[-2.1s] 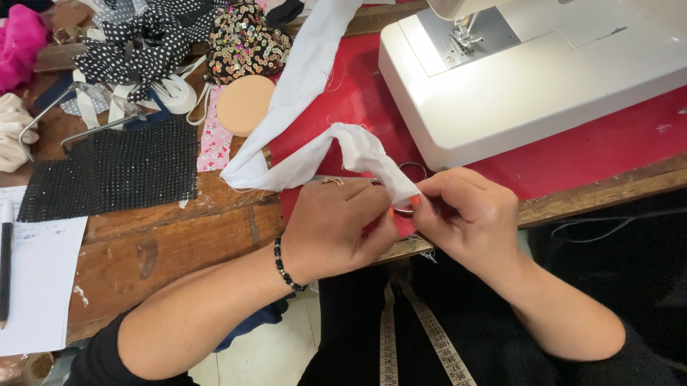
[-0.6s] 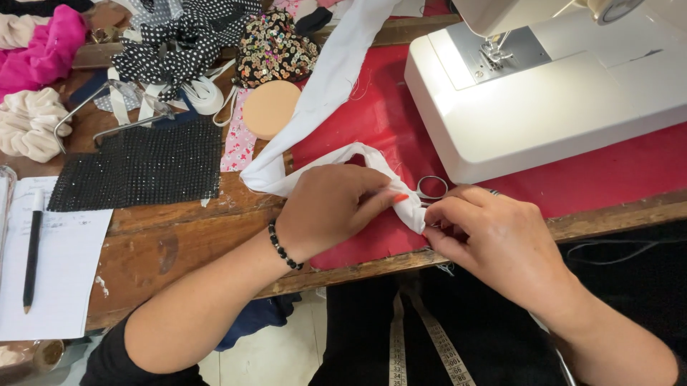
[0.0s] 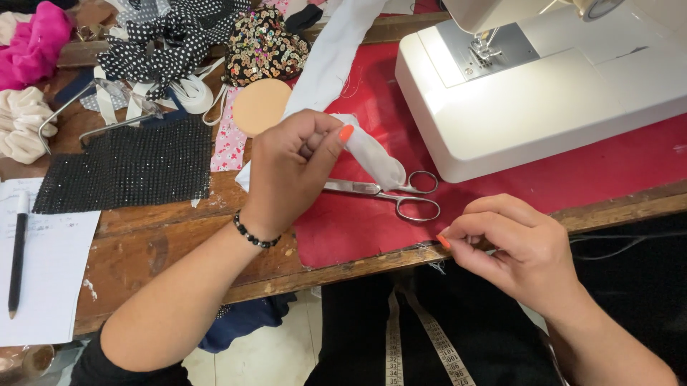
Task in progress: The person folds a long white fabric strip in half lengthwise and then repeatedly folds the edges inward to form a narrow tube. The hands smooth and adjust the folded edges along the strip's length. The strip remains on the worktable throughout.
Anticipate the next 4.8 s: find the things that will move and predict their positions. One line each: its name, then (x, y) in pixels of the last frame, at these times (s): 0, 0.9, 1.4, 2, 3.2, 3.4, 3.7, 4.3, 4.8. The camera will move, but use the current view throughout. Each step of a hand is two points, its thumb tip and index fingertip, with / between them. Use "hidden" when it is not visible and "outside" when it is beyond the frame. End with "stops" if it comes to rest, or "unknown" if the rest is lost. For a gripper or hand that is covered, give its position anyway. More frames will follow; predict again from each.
long white fabric strip: (306, 99) (256, 180) (271, 182) (268, 185) (270, 187) (268, 187) (269, 184) (276, 182) (270, 184)
left hand: (347, 134)/(346, 142) (372, 165)/(375, 164) (400, 221)/(367, 214) (400, 226)/(366, 226) (394, 223)/(366, 230) (389, 224)/(366, 232) (388, 219)/(368, 226) (395, 216)/(376, 225) (397, 219)/(384, 220)
right hand: (442, 240)/(449, 235) (428, 213)/(425, 204) (418, 207)/(412, 202) (417, 215)/(410, 209) (417, 220)/(410, 209) (416, 219)/(411, 211) (418, 216)/(417, 215) (427, 202)/(426, 204) (416, 213)/(415, 214)

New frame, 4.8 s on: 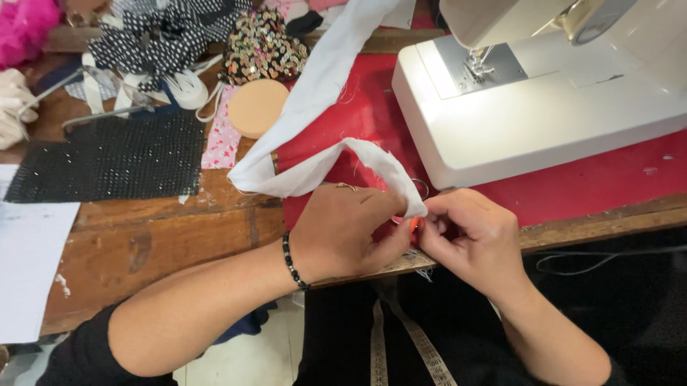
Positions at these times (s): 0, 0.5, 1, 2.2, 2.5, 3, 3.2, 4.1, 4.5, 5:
long white fabric strip: (288, 183) (282, 186) (286, 195) (269, 177) (264, 169) (278, 174) (292, 177) (279, 177) (279, 179) (253, 163)
left hand: (407, 221)/(394, 222) (403, 206)/(383, 217) (423, 235)/(418, 240) (381, 172)/(374, 178) (377, 158)/(367, 166) (407, 193)/(380, 193) (408, 209)/(391, 207) (412, 219)/(412, 225) (415, 226)/(409, 233) (369, 185)/(364, 170)
right hand: (422, 217)/(422, 218) (435, 214)/(439, 208) (434, 238)/(436, 236) (438, 216)/(448, 214) (452, 227)/(462, 228) (436, 204)/(441, 203) (427, 210)/(433, 206) (426, 221)/(429, 217) (430, 219)/(429, 218) (412, 210)/(423, 210)

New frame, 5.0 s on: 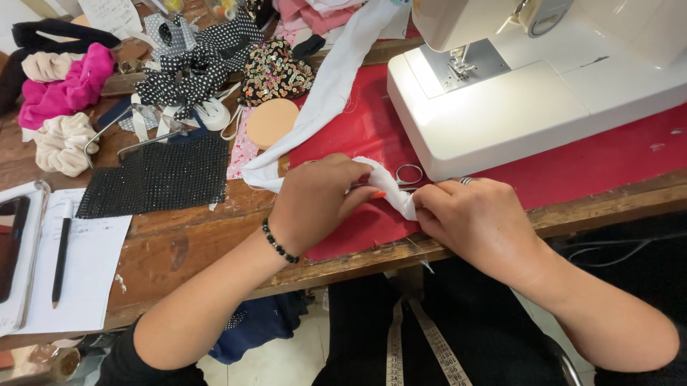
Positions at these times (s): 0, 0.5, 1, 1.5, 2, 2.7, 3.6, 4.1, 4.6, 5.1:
long white fabric strip: (266, 177) (337, 185) (267, 179) (265, 175) (361, 142) (316, 112) (293, 143) (295, 156) stops
left hand: (375, 190)/(370, 176) (345, 149)/(348, 150) (388, 188)/(385, 188) (375, 163)/(380, 153) (344, 138)/(347, 143) (351, 143)/(350, 147) (406, 192)/(398, 172) (398, 185)/(407, 178) (392, 192)/(380, 194) (393, 190)/(379, 194)
right hand: (420, 211)/(431, 211) (452, 212)/(455, 205) (453, 214)/(454, 207) (455, 221)/(464, 218) (461, 210)/(469, 198) (433, 196)/(441, 193) (431, 183)/(430, 191) (418, 192)/(422, 182) (425, 191)/(425, 190) (420, 188)/(422, 185)

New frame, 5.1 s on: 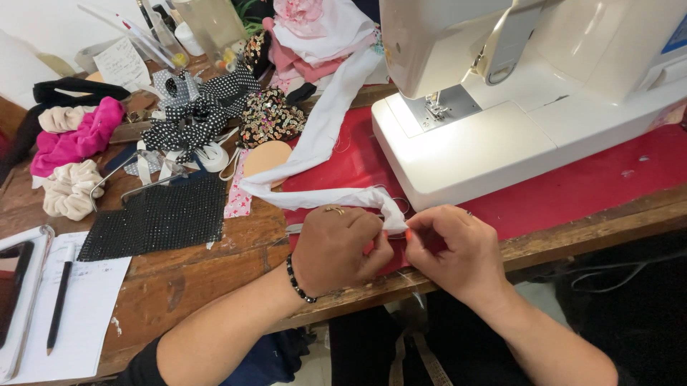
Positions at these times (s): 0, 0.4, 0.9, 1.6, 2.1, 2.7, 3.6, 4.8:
long white fabric strip: (290, 199) (290, 203) (286, 220) (260, 203) (305, 158) (316, 151) (355, 144) (355, 137)
left hand: (383, 233)/(370, 237) (386, 238)/(376, 244) (383, 247)/(379, 249) (360, 193)/(359, 197) (349, 187)/(340, 199) (345, 198)/(332, 195) (384, 250)/(380, 254) (392, 252)/(375, 262)
right hand: (410, 228)/(411, 226) (408, 240)/(404, 240) (418, 254)/(426, 254) (428, 237)/(424, 236) (459, 241)/(461, 240) (406, 264)/(412, 259) (418, 261)/(420, 250) (406, 258)/(408, 251)

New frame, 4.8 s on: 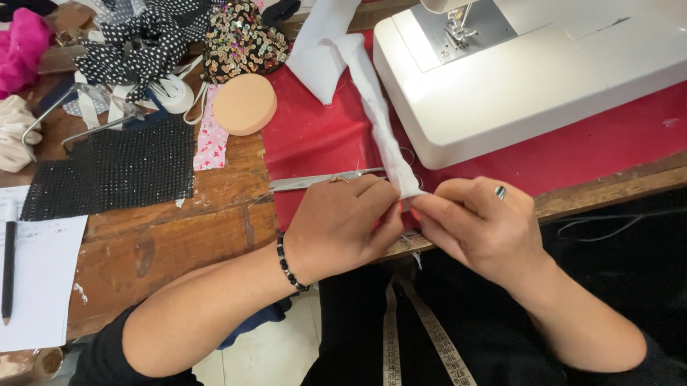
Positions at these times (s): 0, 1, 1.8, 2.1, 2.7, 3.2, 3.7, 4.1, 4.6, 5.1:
long white fabric strip: (354, 56) (351, 54) (350, 50) (345, 53) (336, 66) (331, 80) (350, 72) (365, 74) (367, 71) (369, 64)
left hand: (396, 204)/(376, 214) (363, 146)/(362, 124) (363, 130)/(360, 118) (359, 127)/(356, 124) (351, 133)/(344, 135) (330, 115)/(323, 112) (390, 207)/(380, 209) (394, 211)/(385, 213) (388, 211)/(371, 209) (400, 211)/(386, 213)
right hand: (412, 211)/(415, 202) (418, 196)/(417, 189) (419, 201)/(423, 192) (414, 207)/(422, 198) (419, 211)/(423, 207) (423, 202)/(426, 205) (407, 211)/(411, 213) (412, 213)/(419, 202) (416, 205)/(416, 210) (429, 211)/(420, 215)

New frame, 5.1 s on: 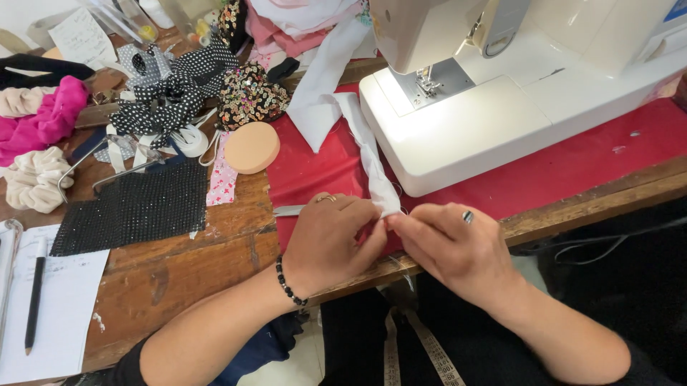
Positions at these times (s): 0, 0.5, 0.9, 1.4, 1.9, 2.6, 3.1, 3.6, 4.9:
long white fabric strip: (350, 107) (339, 114) (343, 116) (323, 117) (282, 122) (315, 149) (302, 141) (323, 129) (325, 129)
left hand: (384, 225)/(372, 228) (358, 191)/(360, 191) (339, 166)/(338, 161) (323, 138)/(318, 142) (286, 142)/(282, 149) (351, 229)/(336, 211) (343, 201)/(326, 217) (365, 216)/(355, 222) (380, 237)/(372, 242)
right hand: (408, 224)/(400, 228) (400, 223)/(407, 223) (390, 223)/(397, 224) (406, 237)/(411, 236) (376, 244)/(383, 186) (383, 221)/(379, 184) (390, 223)/(375, 194) (391, 218)/(390, 214) (394, 227)/(389, 227)

